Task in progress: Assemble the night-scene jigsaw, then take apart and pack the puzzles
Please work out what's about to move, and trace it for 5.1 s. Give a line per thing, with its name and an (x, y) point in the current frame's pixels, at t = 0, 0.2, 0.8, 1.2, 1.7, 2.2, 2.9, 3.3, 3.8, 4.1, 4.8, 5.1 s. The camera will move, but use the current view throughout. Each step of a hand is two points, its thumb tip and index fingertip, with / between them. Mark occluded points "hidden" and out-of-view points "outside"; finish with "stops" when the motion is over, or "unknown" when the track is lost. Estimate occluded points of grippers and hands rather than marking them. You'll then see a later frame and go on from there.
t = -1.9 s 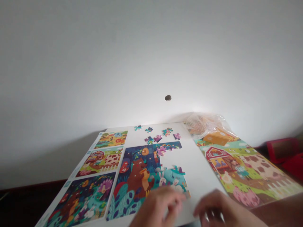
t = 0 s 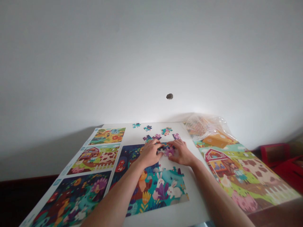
pink flower jigsaw piece: (169, 151) (170, 146) (164, 139) (169, 148) (170, 155) stops
pink and navy edge jigsaw piece: (176, 136) (176, 136) (176, 136) (176, 136) (176, 136) (176, 136) (176, 136) (176, 136) (176, 136) (175, 137) (176, 136) (169, 141)
left hand: (162, 152)/(165, 147) (165, 149)/(166, 142) (159, 141)/(160, 135) (165, 148)/(167, 142) (166, 154)/(167, 154) (169, 157)/(169, 154) (170, 159)/(169, 156) (170, 158)/(169, 156) (169, 157)/(168, 156) (169, 158)/(168, 156) (167, 153)/(168, 148) (162, 142)/(164, 134)
right hand: (170, 158)/(167, 145) (171, 154)/(169, 142) (181, 139)/(179, 135) (174, 144)/(173, 144) (175, 151)/(174, 153) (176, 147)/(173, 143) (175, 148)/(172, 144) (175, 148)/(172, 145) (175, 141)/(174, 140) (176, 139)/(177, 139) (179, 137)/(179, 134) (173, 142)/(174, 136)

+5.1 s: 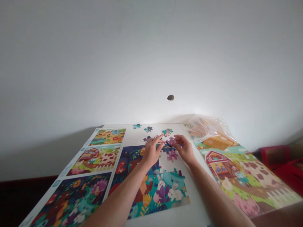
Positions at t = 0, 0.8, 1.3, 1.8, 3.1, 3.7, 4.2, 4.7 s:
pink and navy edge jigsaw piece: (170, 142) (165, 139) (167, 143) (167, 145) (165, 144) (167, 146) stops
left hand: (163, 144)/(165, 135) (160, 142)/(162, 133) (164, 145)/(165, 143) (165, 147)/(167, 142) (162, 146)/(159, 146) stops
right hand: (174, 143)/(175, 137) (179, 141)/(178, 137) (173, 143)/(173, 147) (172, 145)/(169, 142) unknown

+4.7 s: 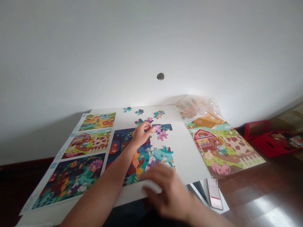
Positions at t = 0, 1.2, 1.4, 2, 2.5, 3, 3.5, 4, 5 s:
pink and navy edge jigsaw piece: (156, 129) (147, 124) (148, 125) (158, 132) (169, 124) (166, 119) stops
purple and green jigsaw piece: (139, 122) (139, 122) (139, 122) (139, 122) (139, 122) (139, 122) (140, 123) (148, 124) (154, 125)
left hand: (153, 128)/(151, 128) (142, 124)/(145, 121) (143, 125)/(146, 122) (154, 132)/(158, 128) (137, 128)/(140, 122) (141, 127)/(140, 124) (137, 126)/(139, 121) (143, 124)/(144, 121) (141, 124)/(144, 121)
right hand: (156, 162)/(149, 153) (167, 132)/(165, 128) (167, 132)/(165, 128) (163, 133)/(163, 128) (170, 124)/(171, 119) (168, 120)/(168, 116) (167, 120)/(166, 118) (160, 123)/(158, 119) (158, 125)/(157, 121)

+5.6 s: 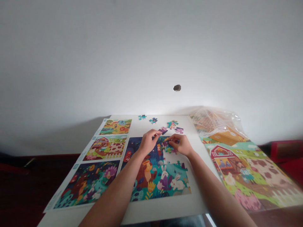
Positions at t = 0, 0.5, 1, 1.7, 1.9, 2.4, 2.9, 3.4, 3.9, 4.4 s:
purple and green jigsaw piece: (169, 148) (167, 149) (167, 149) (168, 157) (167, 158) (169, 156) (169, 155) (173, 149) (177, 150) (176, 154)
left hand: (159, 135)/(162, 134) (163, 141)/(166, 139) (162, 141)/(166, 140) (164, 142)/(167, 141) (164, 142)/(167, 142) (165, 144)/(167, 143) (168, 147)/(169, 147) (171, 145)/(174, 138) (169, 142)/(172, 139) (174, 149)/(175, 148)
right hand: (170, 142)/(168, 141) (169, 143)/(168, 142) (169, 143)/(169, 143) (170, 148)/(170, 150) (170, 150)/(170, 152) (171, 148)/(172, 149) (172, 148)/(173, 149) (174, 142)/(174, 143) (177, 144)/(178, 144) (177, 148)/(177, 148)

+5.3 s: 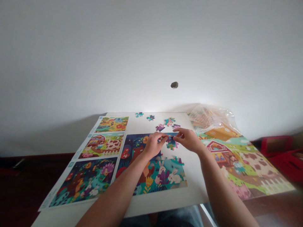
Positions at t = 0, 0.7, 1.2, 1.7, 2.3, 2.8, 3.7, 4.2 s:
purple and green jigsaw piece: (172, 143) (186, 163) (185, 163) stops
left hand: (167, 138)/(169, 138) (175, 157)/(179, 162) (176, 162)/(180, 165) (176, 162)/(181, 163) (176, 161)/(182, 164) (175, 161)/(182, 164) (155, 137)/(157, 132) (147, 136)/(148, 129)
right hand: (174, 138)/(172, 133) (192, 157)/(188, 157) (192, 163)/(186, 156) (192, 171)/(185, 162) (192, 172)/(185, 163) (192, 170)/(186, 164) (168, 124)/(166, 122) (141, 121)/(138, 117)

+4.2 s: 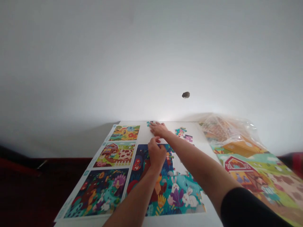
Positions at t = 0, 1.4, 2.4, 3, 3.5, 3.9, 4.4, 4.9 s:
teal jigsaw piece: (150, 124) (177, 142) (177, 142) (177, 142) (176, 145) (177, 147) stops
left hand: (158, 146)/(160, 139) (174, 151)/(177, 138) (172, 146)/(176, 139) (171, 145)/(173, 141) stops
right hand: (152, 130)/(149, 126) (181, 143)/(180, 145) (181, 143)/(179, 138) (178, 146)/(179, 149) (181, 144)/(179, 143) (181, 147)/(180, 146) (181, 146)/(181, 146) (182, 144)/(181, 144)

